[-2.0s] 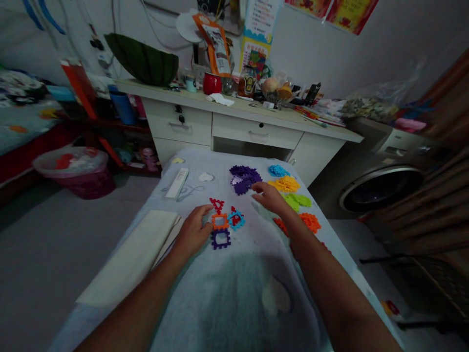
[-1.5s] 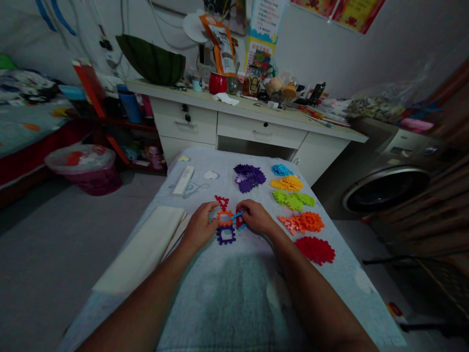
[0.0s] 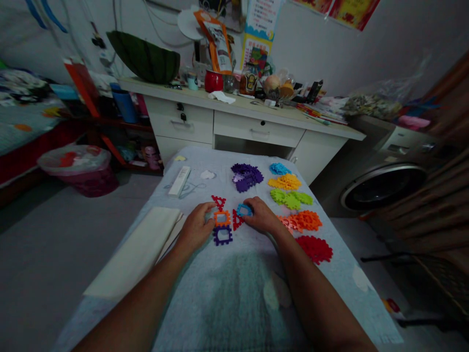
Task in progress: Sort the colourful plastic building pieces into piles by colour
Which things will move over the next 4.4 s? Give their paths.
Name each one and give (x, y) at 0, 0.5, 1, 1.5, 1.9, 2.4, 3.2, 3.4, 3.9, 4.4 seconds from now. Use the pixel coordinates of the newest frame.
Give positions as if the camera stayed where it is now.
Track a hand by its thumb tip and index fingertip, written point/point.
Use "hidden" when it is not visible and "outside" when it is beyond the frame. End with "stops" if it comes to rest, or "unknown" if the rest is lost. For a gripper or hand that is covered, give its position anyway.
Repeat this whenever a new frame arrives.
blue square building piece: (245, 210) (246, 201) (270, 177) (288, 167) (283, 167) (284, 165) hidden hidden hidden hidden
red triangle building piece: (237, 221) (237, 221) (237, 221) (237, 221) (237, 221) (237, 221) (237, 221) (235, 219) (237, 221) (246, 227)
left hand: (212, 220)/(217, 205) (212, 220)/(217, 206) (211, 220)/(217, 207) (212, 220)/(217, 208) (211, 220)/(217, 208) (211, 220)/(217, 208) (211, 219)/(218, 207) (210, 218)/(217, 206) (219, 228)/(223, 213) (223, 229)/(225, 210)
right hand: (243, 217)/(242, 206) (247, 207)/(246, 197) (269, 180)/(270, 177) (287, 169)/(289, 167) (284, 168)/(285, 168) (289, 168)/(286, 164) (256, 190)/(252, 187) (237, 220)/(231, 208) (242, 227)/(236, 219) (252, 234)/(244, 228)

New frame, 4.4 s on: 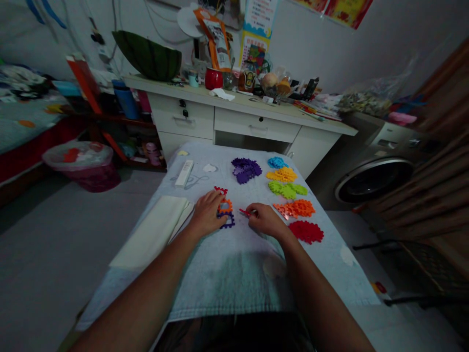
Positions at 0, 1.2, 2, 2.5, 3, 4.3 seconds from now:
red triangle building piece: (247, 212) (321, 229) hidden hidden hidden hidden
red triangle building piece: (221, 191) (221, 191) (221, 191) (233, 203) (239, 205) (311, 227)
orange square building piece: (226, 206) (226, 206) (235, 217) stops
left hand: (225, 215)/(227, 198) (229, 217)/(231, 204) (229, 220)/(240, 204) (225, 216)/(229, 207) (227, 227)/(231, 218) (231, 227)/(229, 223)
right hand: (252, 218)/(245, 214) (316, 231)/(317, 223) (251, 219)/(248, 211) (236, 210)/(233, 204) (242, 210)/(240, 207) (304, 224)/(305, 224)

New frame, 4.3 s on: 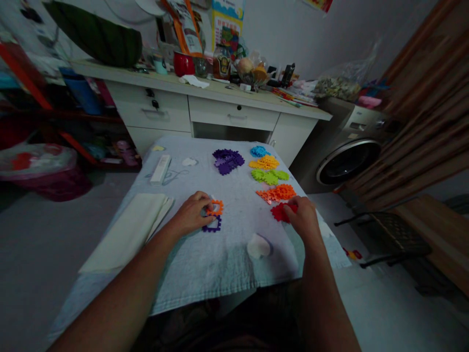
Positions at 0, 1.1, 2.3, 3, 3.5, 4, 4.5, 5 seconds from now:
purple square building piece: (212, 224) (219, 213) hidden hidden hidden hidden hidden hidden
orange square building piece: (215, 207) (215, 204) (213, 201) (215, 198) (251, 180) (275, 189) hidden hidden
left hand: (214, 217)/(212, 213) (209, 207)/(214, 203) (209, 208)/(213, 196) stops
right hand: (285, 206)/(286, 206) (229, 222)/(227, 219) (231, 174)/(229, 174) (218, 194)/(219, 192) (255, 175)/(256, 175) (277, 186)/(276, 187) (272, 186)/(268, 186) (241, 198)/(240, 193)

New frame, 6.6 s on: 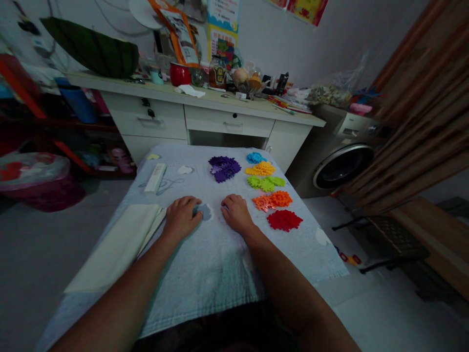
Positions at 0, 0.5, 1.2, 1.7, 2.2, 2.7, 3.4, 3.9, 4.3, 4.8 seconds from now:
bunch of red building pieces: (284, 220) (284, 220) (279, 220) (259, 213) (215, 211) (213, 207) stops
bunch of orange building pieces: (273, 200) (273, 200) (273, 200) (273, 200) (273, 200) (273, 200) (273, 200) (268, 201) (252, 203) (224, 196)
left hand: (200, 211)/(201, 203) (200, 211)/(201, 204) (200, 212)/(201, 204) (200, 212)/(201, 204) (203, 218)/(206, 196) (216, 228)/(225, 212) (206, 215)/(204, 203) (215, 225)/(217, 211) (215, 225)/(213, 218) (213, 221)/(211, 202)
right hand: (222, 209)/(221, 206) (276, 207)/(281, 201) (272, 224)/(278, 215) (255, 219)/(260, 211) (219, 202)/(221, 190) (261, 226)/(257, 216) (244, 206)/(238, 202) (266, 201)/(277, 191) (253, 211)/(258, 194) (220, 208)/(223, 184)

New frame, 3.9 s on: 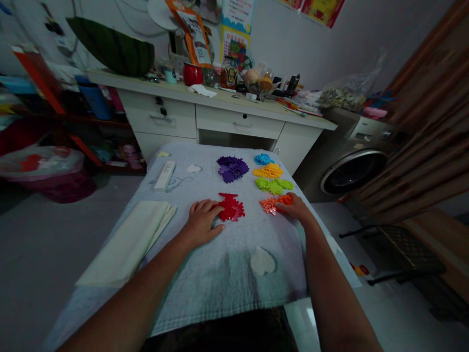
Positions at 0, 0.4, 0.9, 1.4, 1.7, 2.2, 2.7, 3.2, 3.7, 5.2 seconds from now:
bunch of red building pieces: (230, 207) (230, 207) (230, 207) (218, 210) (218, 208) (219, 205) (221, 204) (214, 208) (221, 203) (221, 201)
bunch of orange building pieces: (277, 203) (262, 206) (236, 197) (227, 206) (228, 204) (232, 204) (232, 205) (226, 205) (234, 213) (246, 216)
left hand: (223, 226)/(225, 211) (223, 226)/(221, 218) (221, 221)/(219, 202) (222, 222)/(223, 203) (219, 221)/(214, 212) (212, 224)/(224, 209) (217, 219)/(216, 208) (218, 222)/(213, 199) (207, 209)/(210, 204) (218, 216)/(214, 205)
right hand: (274, 204)/(285, 194) (261, 213)/(267, 196) (229, 208)/(232, 184) (229, 206)/(228, 193) (235, 205)/(233, 203) (236, 209)/(230, 201) (237, 197)/(239, 189) (227, 209)/(220, 208) (247, 202)/(245, 195) (269, 192)/(271, 188)

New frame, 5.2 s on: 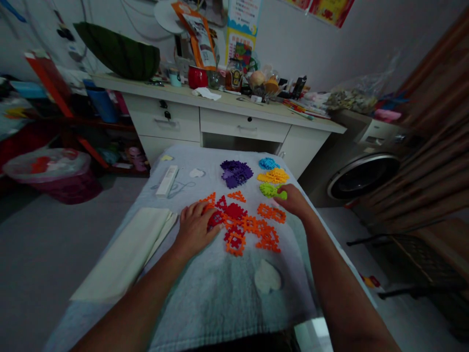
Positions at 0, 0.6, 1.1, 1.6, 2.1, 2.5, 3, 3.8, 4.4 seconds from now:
bunch of lime green building pieces: (274, 192) (274, 192) (286, 197) (232, 215) (230, 215) (222, 207) (220, 206) (230, 211) (229, 210)
small bunch of lime green pieces: hidden hidden (266, 192) (266, 192) (263, 190) (260, 191) (243, 197) (249, 204) (249, 204)
pair of lime green pieces: hidden hidden hidden (288, 192) (288, 192) (288, 192) (288, 192) (285, 191) (274, 194)
left hand: (221, 225)/(217, 213) (220, 224)/(217, 213) (219, 224)/(217, 212) (224, 228)/(218, 207) (222, 227)/(221, 218) (212, 210)/(212, 201) (206, 210)/(205, 192) (223, 230)/(226, 218) (219, 227)/(224, 215)
right hand: (274, 199)/(276, 195) (273, 202)/(278, 191) (279, 204)/(279, 195) (236, 209)/(231, 199) (259, 197)/(263, 186) (259, 199)/(262, 185) (246, 203)/(245, 197) (279, 192)/(289, 184) (272, 199)/(276, 192)

